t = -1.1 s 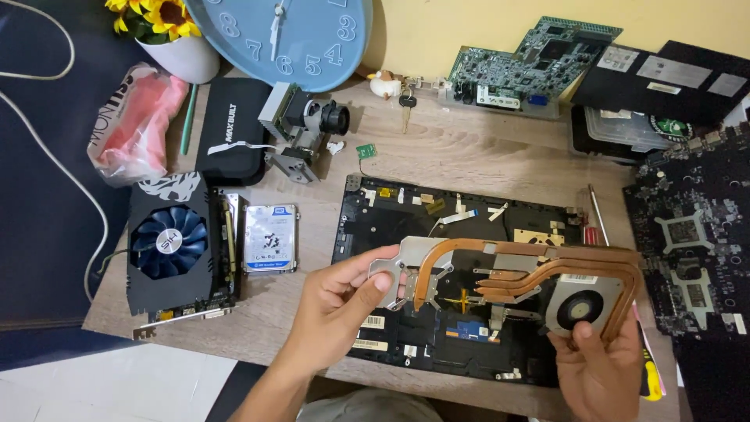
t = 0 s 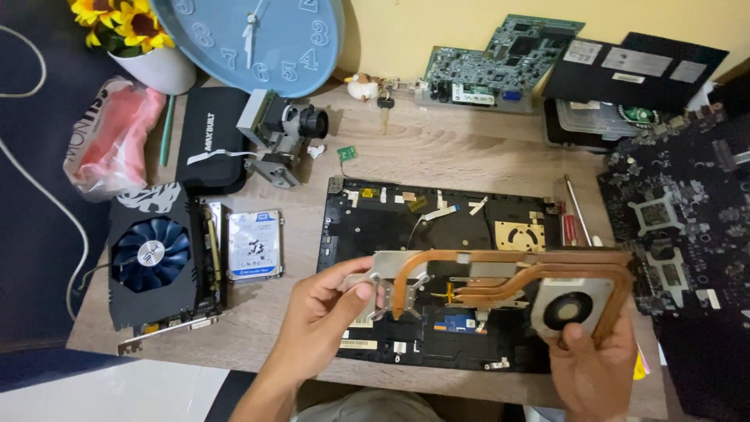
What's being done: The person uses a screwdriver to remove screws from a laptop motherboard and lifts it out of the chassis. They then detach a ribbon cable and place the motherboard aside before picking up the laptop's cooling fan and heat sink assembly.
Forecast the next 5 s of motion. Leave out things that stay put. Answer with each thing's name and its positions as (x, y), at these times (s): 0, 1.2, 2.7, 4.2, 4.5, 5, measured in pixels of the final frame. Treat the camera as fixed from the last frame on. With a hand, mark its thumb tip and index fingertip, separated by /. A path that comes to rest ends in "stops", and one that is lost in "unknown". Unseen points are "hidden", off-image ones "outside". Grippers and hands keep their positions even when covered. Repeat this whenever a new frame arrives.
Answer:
cooling fan and copper heat sink assembly: (510, 287) (544, 176) (456, 142) (448, 140) stops
black open laptop chassis: (438, 279) (438, 279) (425, 267) (439, 268) (437, 270) (437, 276)
left hand: (369, 287)/(386, 262) (303, 277)/(309, 258) (333, 358)/(302, 312) (329, 342)/(303, 315) (326, 345)/(300, 315) (306, 349)/(294, 318)
right hand: (573, 327)/(599, 279) (589, 230)/(616, 204) (500, 177)/(508, 148) (534, 342)/(568, 320) (538, 344)/(565, 321) (548, 350)/(571, 323)

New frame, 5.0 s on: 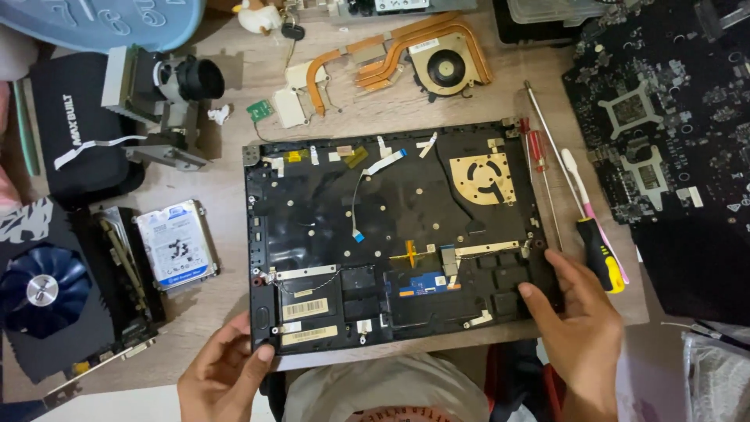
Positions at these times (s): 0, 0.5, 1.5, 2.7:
black open laptop chassis: (396, 238) (403, 235) (405, 211) (396, 215)
left hand: (269, 348)/(251, 314) (251, 338)/(254, 301) (178, 310)/(209, 270) (238, 324)/(218, 270)
right hand: (528, 290)/(550, 256) (556, 286)/(565, 251) (618, 274)/(616, 207) (570, 292)/(579, 242)

